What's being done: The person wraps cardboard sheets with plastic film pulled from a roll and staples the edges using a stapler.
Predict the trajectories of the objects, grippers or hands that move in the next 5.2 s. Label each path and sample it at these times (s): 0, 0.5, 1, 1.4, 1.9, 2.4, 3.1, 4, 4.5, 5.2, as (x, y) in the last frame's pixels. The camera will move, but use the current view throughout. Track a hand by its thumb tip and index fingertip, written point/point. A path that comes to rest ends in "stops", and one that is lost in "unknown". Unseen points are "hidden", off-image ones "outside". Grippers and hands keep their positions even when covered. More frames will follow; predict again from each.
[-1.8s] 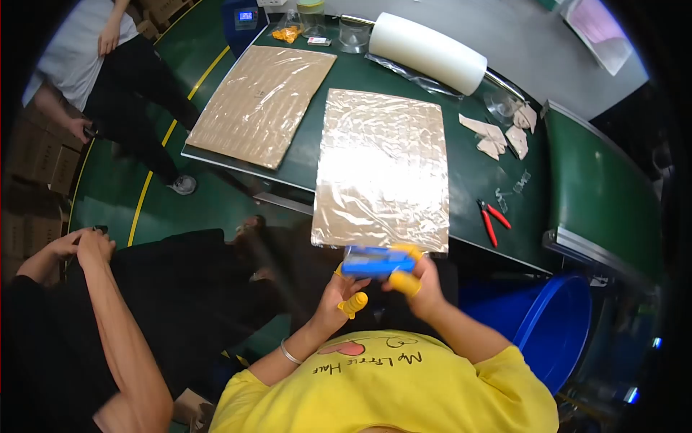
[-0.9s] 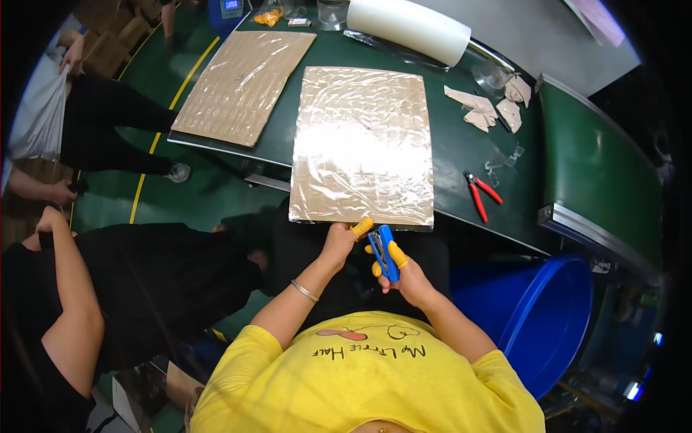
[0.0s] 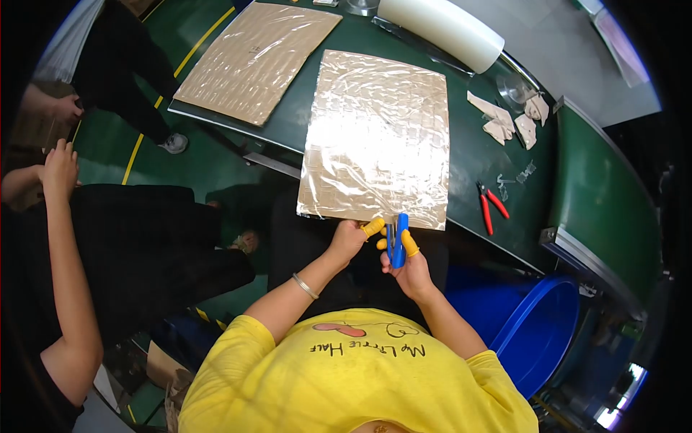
blue stapler: (397, 240) (407, 269) (405, 270) (405, 256) (401, 247) (400, 244) (398, 238) (393, 234) (400, 240) (394, 241)
left hand: (380, 222)/(383, 211) (387, 265)/(403, 256) (409, 297)/(411, 253) (382, 238)/(388, 232) (377, 218)/(382, 233) (379, 218)/(377, 238) (377, 220)/(377, 238) (390, 221)/(393, 237) (388, 222)/(394, 230) (392, 218)/(392, 233)
right hand: (407, 231)/(386, 232) (426, 257)/(387, 275) (407, 297)/(392, 260) (411, 254)/(385, 256) (410, 243)/(383, 251) (407, 238)/(384, 243) (408, 234)/(385, 237) (395, 231)/(383, 236) (403, 232)/(387, 239) (397, 226)/(385, 233)

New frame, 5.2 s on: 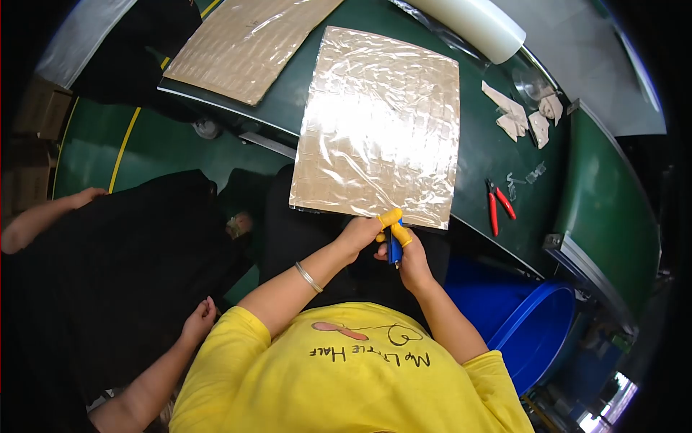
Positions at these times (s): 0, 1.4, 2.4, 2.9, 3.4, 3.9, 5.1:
blue stapler: (395, 240) (462, 231) (494, 158) (492, 126) (502, 111) (505, 120) (505, 120)
film-wrapped cardboard sheet: (378, 124) (389, 120) (372, 136) (366, 136) (366, 132) (365, 124) (362, 138)
left hand: (394, 213)/(392, 228) (334, 212)/(345, 207) (312, 203)/(315, 198) (346, 243)/(346, 231) (265, 150)/(279, 150) (258, 157)/(262, 149) (269, 144)/(270, 141)
right hand: (399, 223)/(385, 229) (450, 224)/(456, 224) (482, 156)/(495, 162) (481, 135)/(492, 134) (499, 117)/(516, 98) (289, 130)/(283, 101) (417, 215)/(408, 209)

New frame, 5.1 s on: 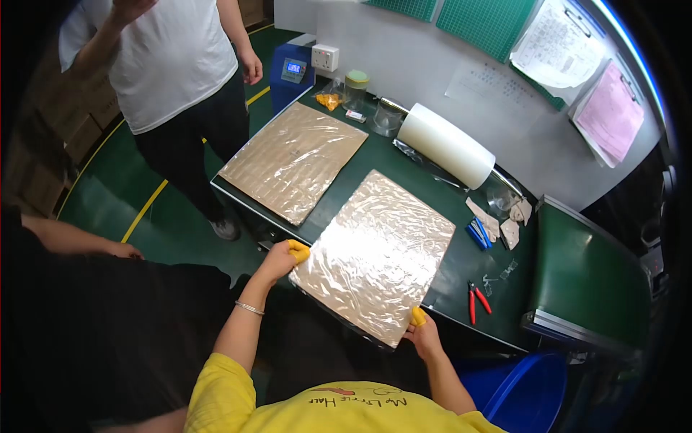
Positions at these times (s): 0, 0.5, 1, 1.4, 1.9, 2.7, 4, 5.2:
film-wrapped cardboard sheet: (375, 257) (403, 268) (316, 159) (300, 162) (303, 163) (296, 157) stops
left hand: (308, 255)/(307, 252) (344, 266)/(339, 259) (253, 144)/(249, 142) (248, 138)/(245, 137) (251, 144)/(247, 139) (245, 402)/(239, 393) unknown
right hand: (413, 312)/(405, 309) (444, 317)/(446, 304) (346, 194)/(347, 188) (316, 185)/(329, 194) (316, 192)/(331, 200) (347, 232)/(347, 226) (315, 326)/(303, 287) (462, 228)/(468, 223)

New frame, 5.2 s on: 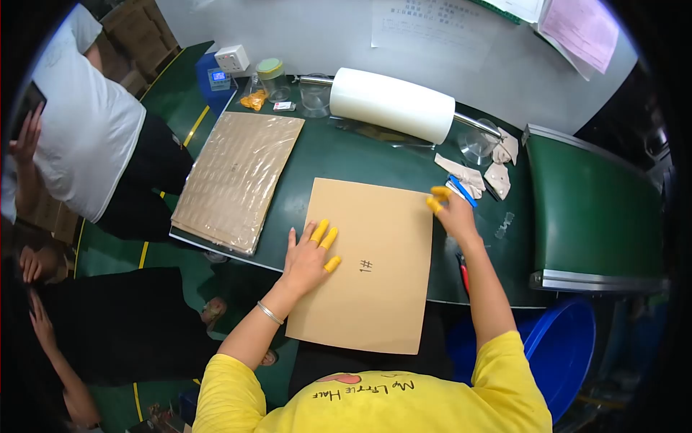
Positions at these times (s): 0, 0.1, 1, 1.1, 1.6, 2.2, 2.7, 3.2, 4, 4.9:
cardboard sheet marked 1#: (365, 264) (369, 258) (368, 257) (368, 257) (368, 257) (368, 257) (363, 248) (364, 246) (359, 233) (365, 240)
roll of clear plastic film: (393, 104) (393, 104) (392, 107) (392, 107) (392, 111) (392, 119) stops
left hand: (337, 259)/(332, 232) (339, 248)/(336, 222) (328, 135)/(332, 136) (327, 141)/(330, 140) (308, 213)/(303, 215) (295, 294)/(290, 294) (291, 289)/(285, 281) (289, 290)/(286, 280) (285, 283)/(283, 272) (283, 285)/(285, 275)
right hand: (430, 203)/(437, 191) (439, 174)/(440, 167) (433, 159)/(441, 157) (435, 164)/(442, 161) (427, 245)/(435, 245) (412, 318)/(423, 312) (407, 317)/(418, 308) (404, 323)/(414, 313) (404, 319)/(406, 316) (398, 327)/(395, 335)

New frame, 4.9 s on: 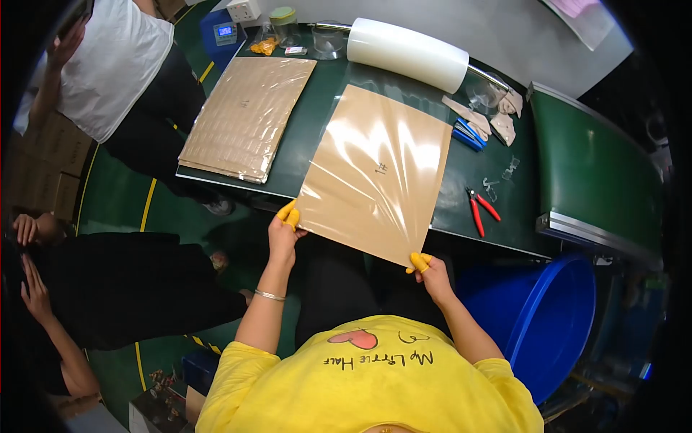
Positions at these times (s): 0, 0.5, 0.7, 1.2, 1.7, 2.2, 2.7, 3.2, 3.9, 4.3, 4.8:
left hand: (296, 211)/(298, 202) (295, 221)/(298, 213) (293, 223)/(298, 213) (294, 219)/(299, 211) (294, 219)/(298, 212) (292, 231)/(303, 226) (356, 244)/(362, 244) (357, 246)/(363, 245) (357, 245)/(363, 244) (354, 241)/(368, 243) (295, 223)/(298, 217)

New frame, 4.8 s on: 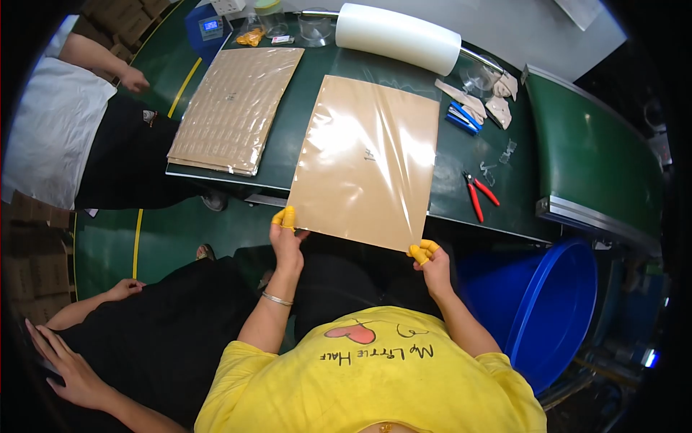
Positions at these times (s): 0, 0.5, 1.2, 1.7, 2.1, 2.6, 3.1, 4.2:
left hand: (288, 215)/(290, 208) (288, 213)/(289, 210) (300, 228)/(310, 221) (371, 235)/(376, 236) (370, 235)/(375, 232) (372, 232)/(377, 225) (368, 230)/(378, 228) (389, 232)/(392, 231)

